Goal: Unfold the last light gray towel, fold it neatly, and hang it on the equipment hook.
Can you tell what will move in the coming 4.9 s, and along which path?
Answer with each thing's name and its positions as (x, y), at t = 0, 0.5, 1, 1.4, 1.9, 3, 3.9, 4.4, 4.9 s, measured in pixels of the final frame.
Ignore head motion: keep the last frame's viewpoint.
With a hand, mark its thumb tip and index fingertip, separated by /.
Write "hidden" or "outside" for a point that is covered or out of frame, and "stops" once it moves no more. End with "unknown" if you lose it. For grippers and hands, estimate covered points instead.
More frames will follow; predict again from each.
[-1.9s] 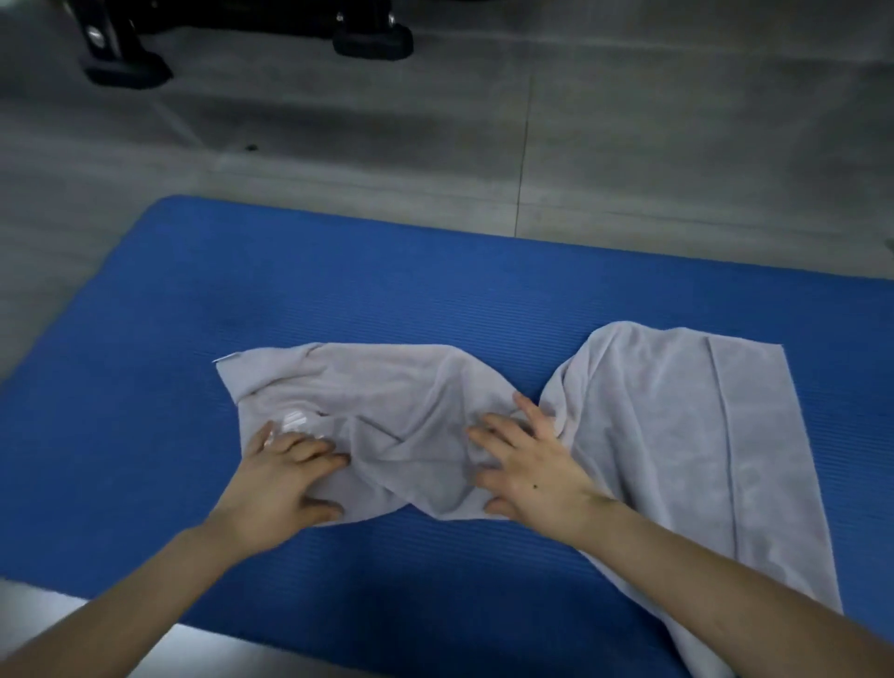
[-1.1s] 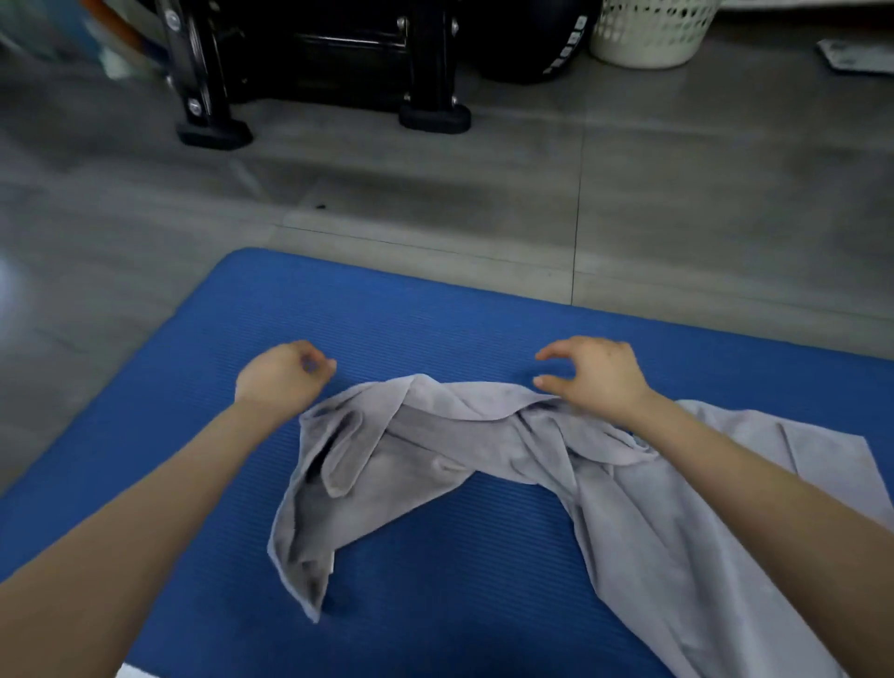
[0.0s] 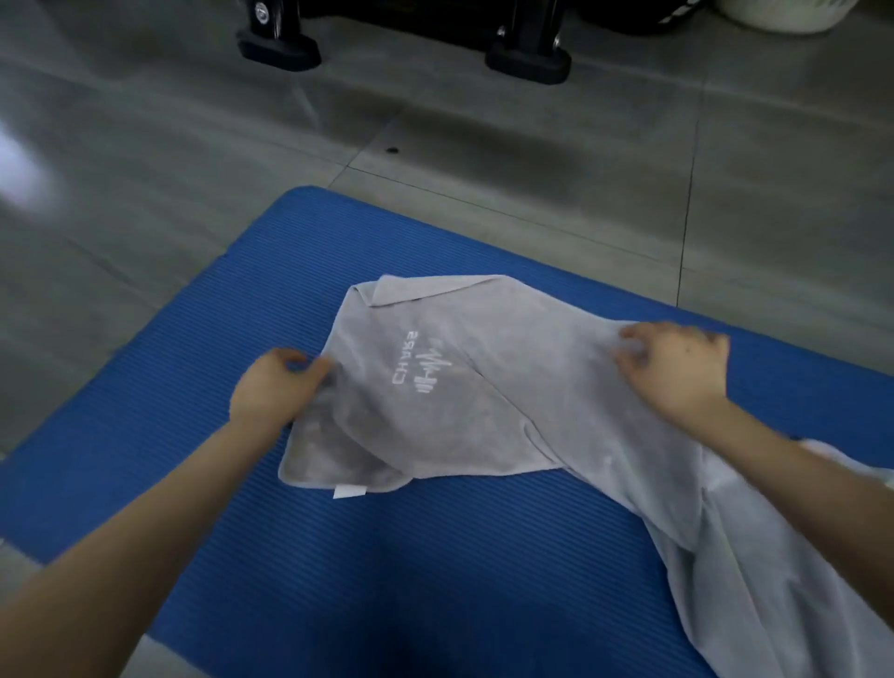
light gray towel: (636, 454) (675, 471) (684, 500) (693, 478) (686, 459) (629, 525) (724, 448) (861, 660) (764, 476)
left hand: (330, 353)/(308, 358) (308, 464)/(298, 486) (226, 400)/(221, 412) (407, 549)/(411, 508) (406, 452)/(403, 449) (577, 509)/(595, 502) outside outside outside
right hand: (623, 348)/(625, 340) (707, 592)/(684, 539) (714, 517)/(688, 493) (637, 568)/(627, 516) (628, 529)/(625, 513) (870, 669)/(858, 674) outside outside outside

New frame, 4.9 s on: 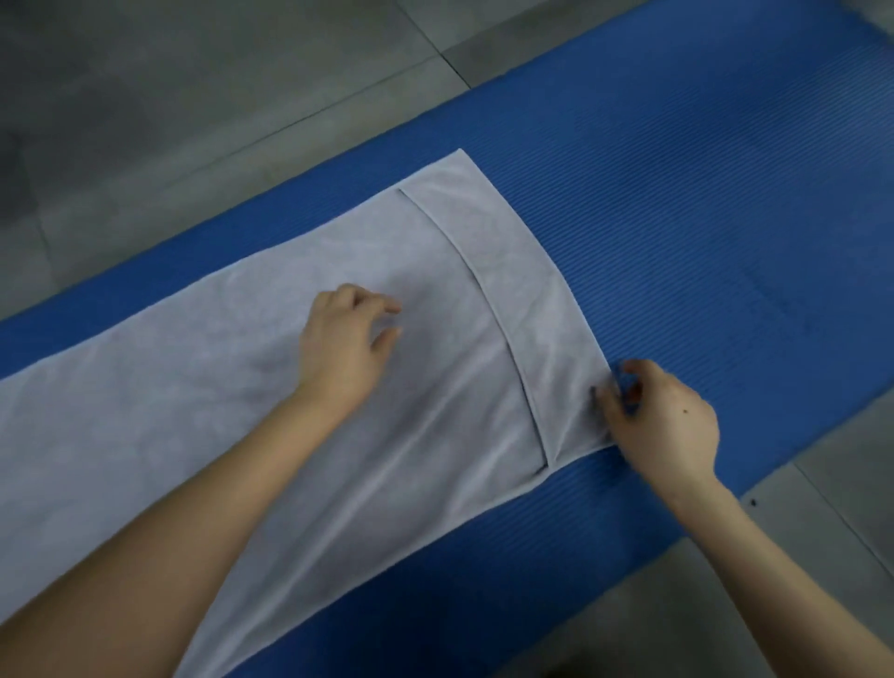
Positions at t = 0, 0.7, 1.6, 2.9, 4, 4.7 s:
light gray towel: (182, 398) (179, 489) (177, 510) (16, 632) outside (311, 481)
left hand: (392, 325)/(391, 308) (330, 589)/(342, 552) outside outside outside (106, 545)/(90, 538)
right hand: (604, 380)/(620, 368) (584, 443)/(579, 437) (289, 624)/(289, 623) outside outside (366, 232)/(340, 233)

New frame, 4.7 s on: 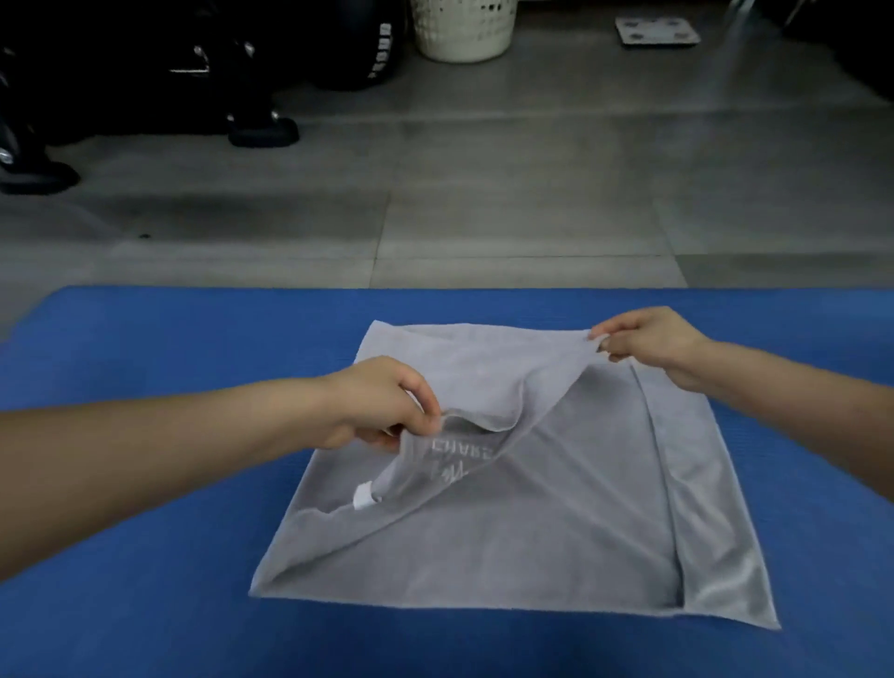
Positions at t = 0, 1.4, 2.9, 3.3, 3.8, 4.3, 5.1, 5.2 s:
light gray towel: (517, 468) (555, 474) (559, 474) (555, 448) (553, 452) (552, 467) (450, 466) (450, 466)
left hand: (436, 430)/(438, 422) (627, 350)/(619, 354) (626, 406)/(631, 402) (527, 526)/(517, 508) (526, 596)/(513, 574) (504, 477)/(497, 490) (366, 482)/(376, 475) (368, 486)/(378, 476)
right hand: (607, 349)/(592, 342) (668, 555)/(684, 554) (777, 552)/(764, 543) (762, 586)/(778, 579) (769, 604)/(776, 610) (680, 482)/(683, 475) (437, 430)/(441, 424) (428, 392)/(432, 388)

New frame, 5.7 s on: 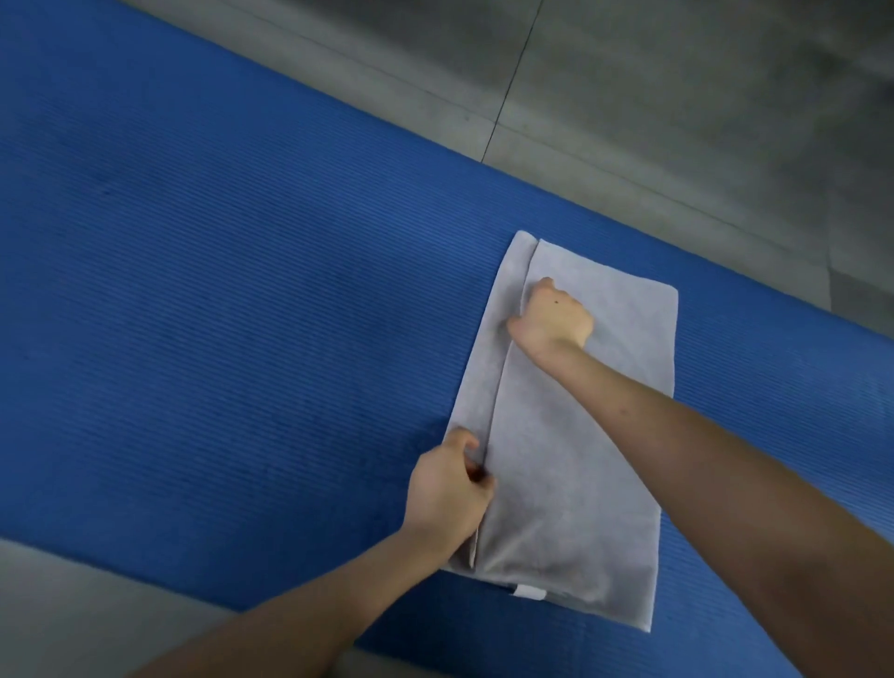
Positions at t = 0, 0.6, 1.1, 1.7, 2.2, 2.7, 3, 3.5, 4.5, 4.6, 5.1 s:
light gray towel: (566, 440) (550, 434) (501, 415) (456, 369) (498, 451) (506, 484) (516, 443) (515, 434) (594, 408) (609, 413) (637, 418)
left hand: (494, 471)/(483, 442) (450, 464)/(444, 444) (370, 405)/(364, 353) (424, 542)/(446, 482) (326, 539)/(367, 514) (347, 455)/(362, 462) (403, 342)/(413, 338) (463, 419)/(487, 405) (644, 328)/(616, 343) (653, 332)/(636, 347) (639, 325)/(632, 324)
right hand: (525, 316)/(537, 305) (506, 303)/(512, 283) (647, 472)/(600, 425) (604, 414)/(581, 393) (603, 579)/(593, 528) (644, 580)/(639, 568) (659, 443)/(654, 434) (558, 487)/(566, 464) (677, 394)/(682, 393) (694, 397)/(680, 390) (700, 377)/(764, 346)

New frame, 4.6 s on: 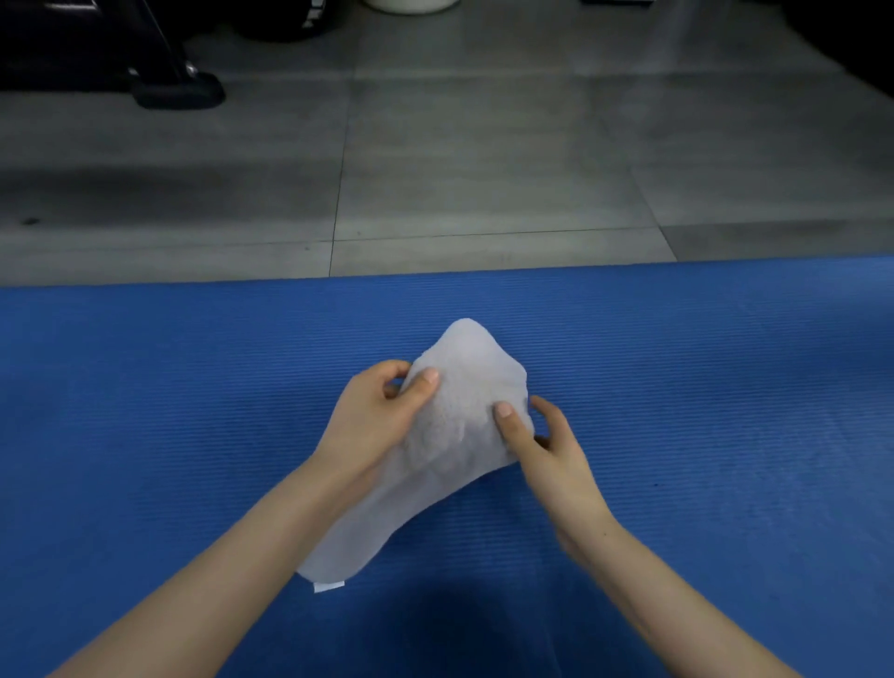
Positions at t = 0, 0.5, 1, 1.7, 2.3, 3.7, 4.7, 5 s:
light gray towel: (433, 447) (439, 444) (449, 436) (460, 410) outside hidden hidden hidden
left hand: (436, 364)/(439, 380) (403, 368)/(410, 366) (427, 436)/(404, 347) (441, 395)/(432, 349) (849, 369)/(620, 270) unknown
right hand: (498, 400)/(514, 395) (480, 384)/(542, 331) (483, 434)/(486, 345) (495, 409)/(495, 369) unknown

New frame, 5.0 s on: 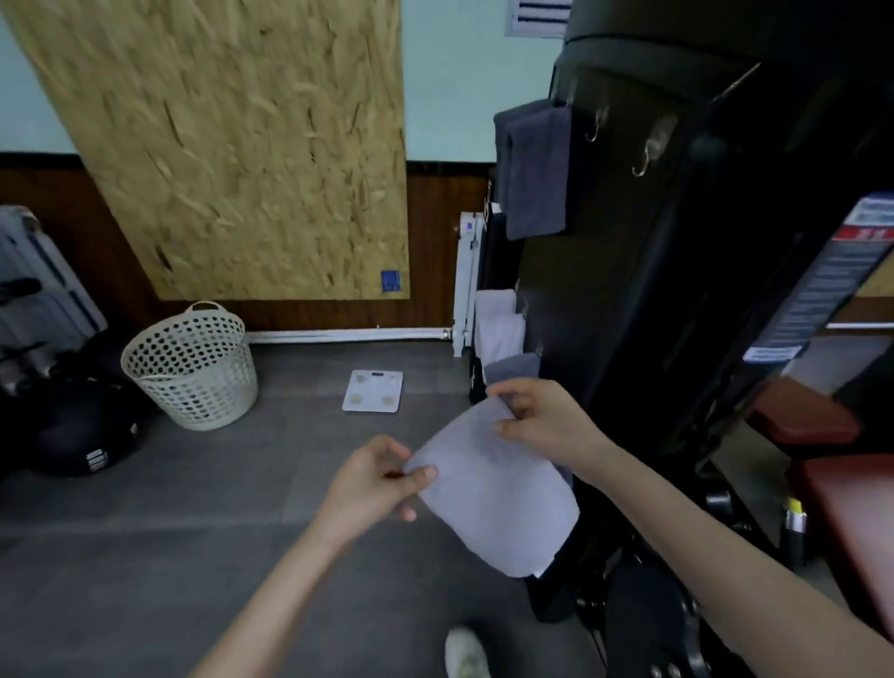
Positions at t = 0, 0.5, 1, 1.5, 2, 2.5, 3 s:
light gray towel: (496, 486) (500, 232) (540, 171) (567, 174) (556, 176) (549, 182) (533, 167)
left hand: (435, 467)/(411, 465) (481, 186)/(492, 165) (554, 122)/(564, 112) (593, 120)/(583, 116) (592, 122)/(586, 136) (585, 127)/(583, 150) (554, 114)/(563, 127)
right hand: (498, 421)/(484, 389) (506, 196)/(516, 172) (565, 134)/(577, 115) (595, 121)/(590, 119) (573, 122)/(585, 115) (570, 131)/(590, 123) (557, 115)/(581, 114)

